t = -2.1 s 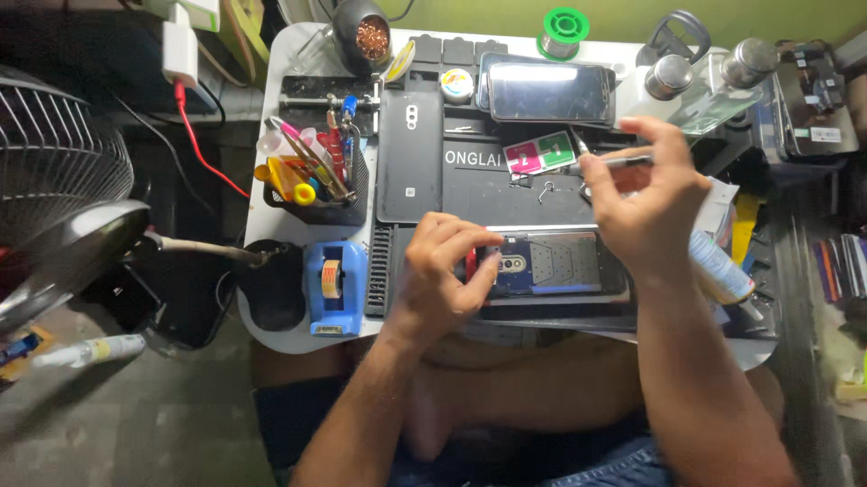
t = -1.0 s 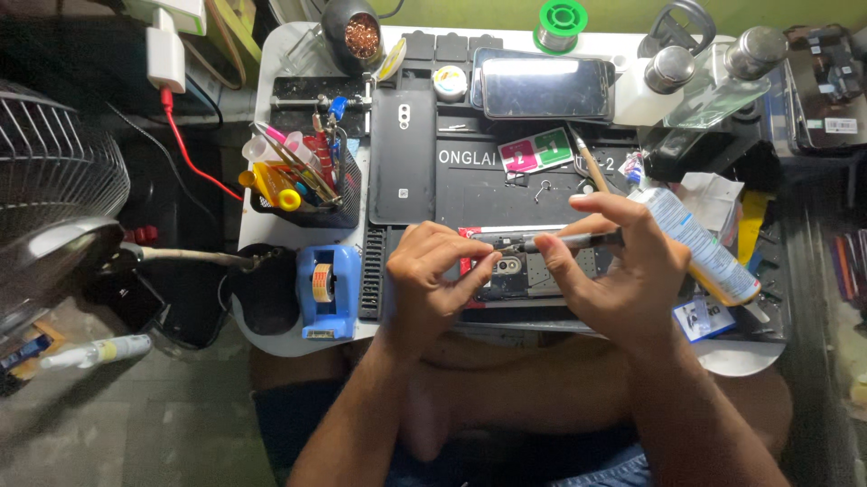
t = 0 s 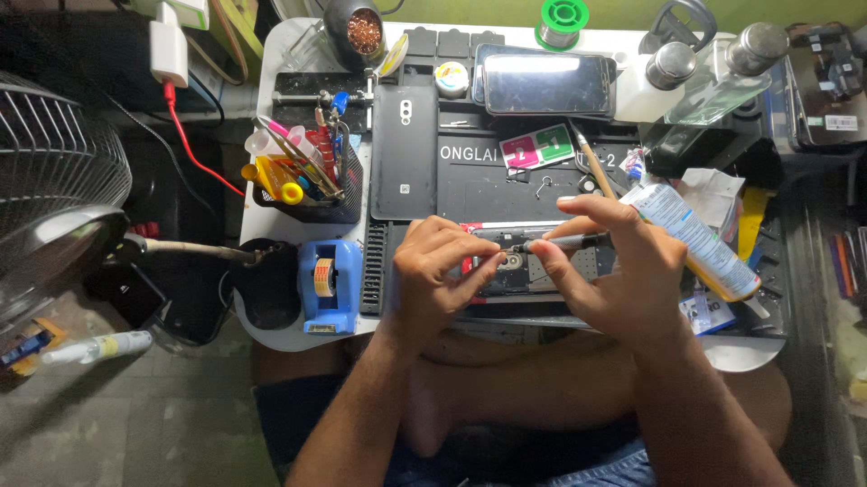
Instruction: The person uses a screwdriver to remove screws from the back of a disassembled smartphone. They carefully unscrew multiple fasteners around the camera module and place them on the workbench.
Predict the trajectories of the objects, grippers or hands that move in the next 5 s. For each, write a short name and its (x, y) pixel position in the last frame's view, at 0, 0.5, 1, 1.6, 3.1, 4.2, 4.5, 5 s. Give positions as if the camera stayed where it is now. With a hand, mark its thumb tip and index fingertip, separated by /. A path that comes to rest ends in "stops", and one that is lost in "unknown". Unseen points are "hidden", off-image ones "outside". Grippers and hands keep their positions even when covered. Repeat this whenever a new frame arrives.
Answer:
silver and black precision screwdriver: (564, 243) (568, 237) (569, 232) (572, 235) (578, 234) (530, 218) (520, 218) (513, 219)
left hand: (501, 258)/(499, 254) (497, 250)/(498, 249) (505, 259)/(495, 254) (520, 278)/(497, 228) (524, 314)/(503, 208) (523, 310)/(483, 198) (521, 311)/(482, 199) (517, 307)/(480, 205)
right hand: (545, 238)/(562, 199) (553, 239)/(582, 195) (543, 241)/(586, 179) (547, 245)/(594, 183) (553, 233)/(615, 180) (509, 225)/(514, 176) (505, 233)/(487, 187) (502, 236)/(485, 184)

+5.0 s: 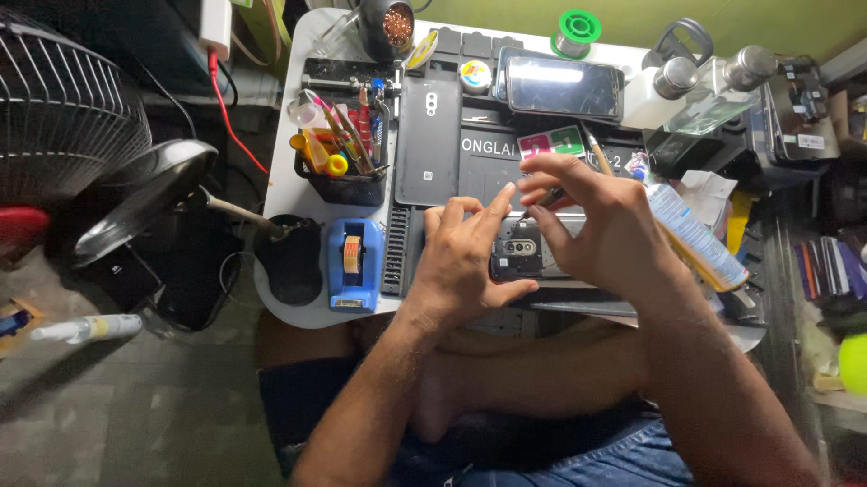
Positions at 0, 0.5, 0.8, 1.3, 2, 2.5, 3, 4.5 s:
silver and black precision screwdriver: (547, 199) (550, 198) (555, 200) (555, 196) (603, 153) (597, 160) (562, 200) (547, 222)
left hand: (533, 290)/(507, 190) (536, 285)/(515, 204) (537, 271)/(513, 220) (507, 261)/(510, 208) (481, 233)/(502, 211) (493, 226)/(507, 208) (509, 224)/(503, 201) (483, 210)/(488, 197)
right hand: (533, 216)/(525, 165) (531, 215)/(525, 169) (537, 205)/(534, 172) (541, 204)/(535, 169) (588, 144)/(612, 121) (578, 152)/(604, 127) (547, 204)/(564, 160) (527, 225)/(524, 192)

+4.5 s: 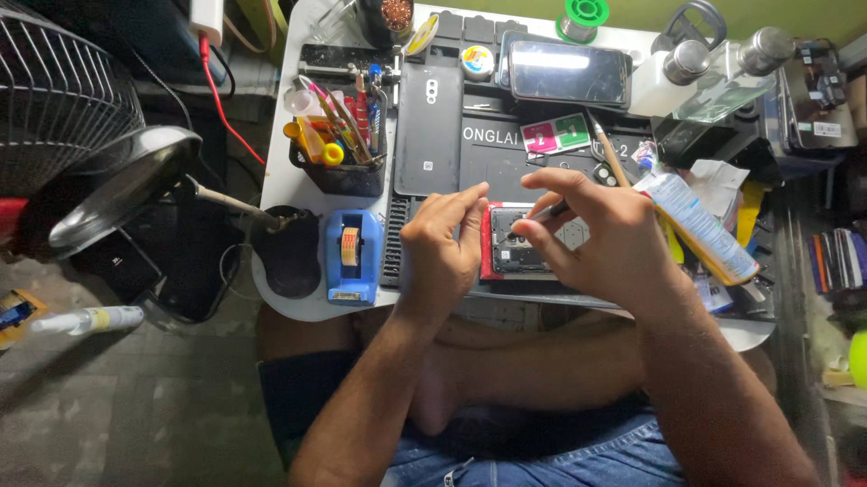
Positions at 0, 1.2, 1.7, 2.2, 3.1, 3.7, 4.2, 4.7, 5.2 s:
silver and black precision screwdriver: (549, 214) (532, 207) (525, 203) (526, 206) (524, 204) (527, 207) (577, 186) (588, 190) (583, 197)
left hand: (483, 201)/(488, 187) (486, 202)/(489, 192) (473, 197)/(482, 184) (492, 206)/(478, 208) (479, 202)/(486, 191) (492, 199)/(490, 196) (508, 208)/(501, 207) stops
right hand: (528, 217)/(525, 182) (511, 209)/(506, 186) (508, 213)/(495, 185) (501, 210)/(491, 186) (502, 219)/(494, 180) (516, 214)/(502, 183) (557, 188)/(584, 147) (566, 196)/(595, 161) (567, 202)/(596, 170)

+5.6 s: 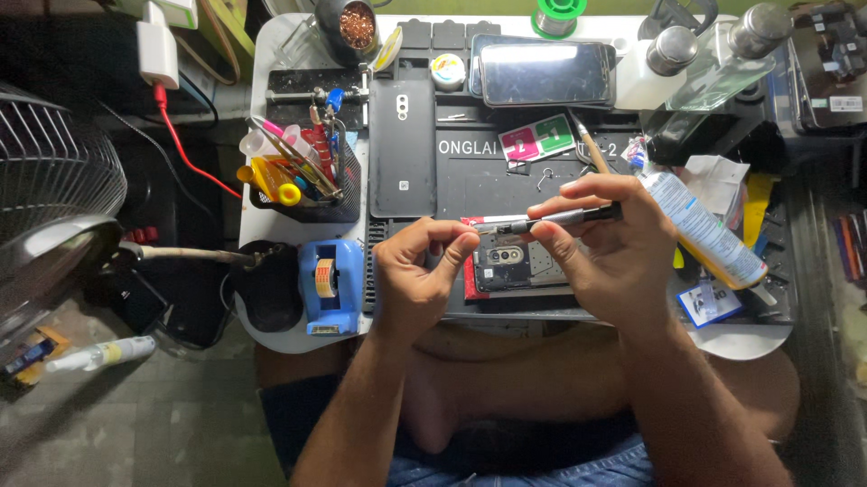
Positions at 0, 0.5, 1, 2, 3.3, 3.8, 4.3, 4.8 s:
silver and black precision screwdriver: (553, 221) (554, 220) (605, 211) (577, 242) (681, 204) (663, 208) (580, 246) (559, 260)
left hand: (477, 238)/(476, 237) (485, 242)/(484, 240) (522, 310)/(485, 198) (517, 304)/(489, 200) (517, 297)/(483, 197) (516, 294)/(481, 195) (520, 298)/(478, 196) (520, 299)/(495, 211)
right hand: (534, 228)/(561, 192) (535, 225)/(562, 189) (585, 211)/(623, 171) (560, 239)/(595, 201) (655, 190)/(706, 147) (642, 195)/(688, 151) (563, 238)/(596, 192) (534, 259)/(561, 216)

